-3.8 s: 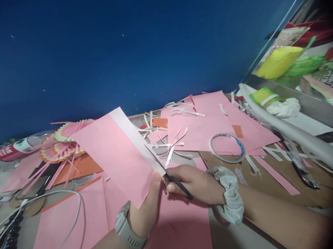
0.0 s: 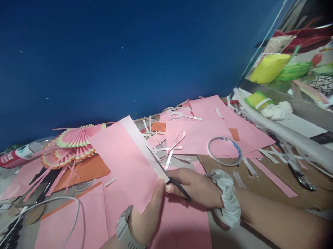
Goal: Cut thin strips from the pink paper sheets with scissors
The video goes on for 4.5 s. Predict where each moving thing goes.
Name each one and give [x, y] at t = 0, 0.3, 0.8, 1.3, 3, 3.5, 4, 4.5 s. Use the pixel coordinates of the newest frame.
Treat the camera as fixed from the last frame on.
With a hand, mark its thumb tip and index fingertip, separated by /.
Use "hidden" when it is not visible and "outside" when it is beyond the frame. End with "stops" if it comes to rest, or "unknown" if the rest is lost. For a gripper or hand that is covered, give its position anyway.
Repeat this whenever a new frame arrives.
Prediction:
right hand: [159, 191]/[171, 194] [158, 190]/[171, 193] [158, 190]/[171, 194] [159, 189]/[170, 194] [161, 185]/[172, 193] stops

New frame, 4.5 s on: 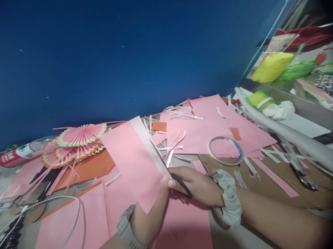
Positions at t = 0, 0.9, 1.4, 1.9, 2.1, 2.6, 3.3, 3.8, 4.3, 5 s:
pink paper sheet with white edge: [136, 161] [137, 161] [138, 161] [139, 162] [139, 162] [139, 162] [141, 162] [140, 161] [141, 161] [143, 161]
right hand: [163, 182]/[172, 192] [165, 180]/[173, 192] [165, 178]/[173, 192] [166, 178]/[172, 192] [166, 177]/[173, 191] [166, 175]/[174, 190] [162, 176]/[175, 190] [161, 177]/[175, 190] [161, 175]/[174, 190] [165, 175]/[172, 190]

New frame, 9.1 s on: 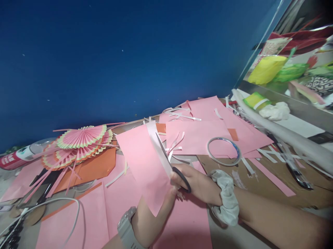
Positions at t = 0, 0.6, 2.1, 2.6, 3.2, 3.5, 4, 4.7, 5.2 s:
pink paper sheet with white edge: [146, 165] [147, 165] [149, 166] [150, 167] stops
left hand: [174, 185]/[184, 194] [174, 187]/[183, 193] [174, 189]/[182, 193] [175, 191]/[182, 195] stops
right hand: [162, 174]/[176, 185] [163, 174]/[177, 184] [164, 173]/[178, 184] [164, 171]/[178, 182] [164, 173]/[181, 182] [166, 170]/[179, 182] [166, 171]/[179, 182] [167, 169]/[178, 182] [167, 167]/[179, 182]

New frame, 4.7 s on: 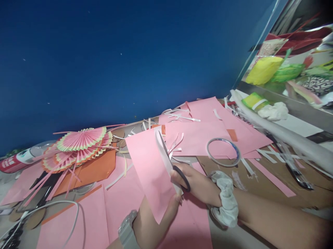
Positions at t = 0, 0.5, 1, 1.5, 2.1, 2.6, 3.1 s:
right hand: [166, 170]/[178, 183] [166, 168]/[179, 183] [166, 168]/[179, 182] [168, 166]/[180, 181] [166, 167]/[180, 178] stops

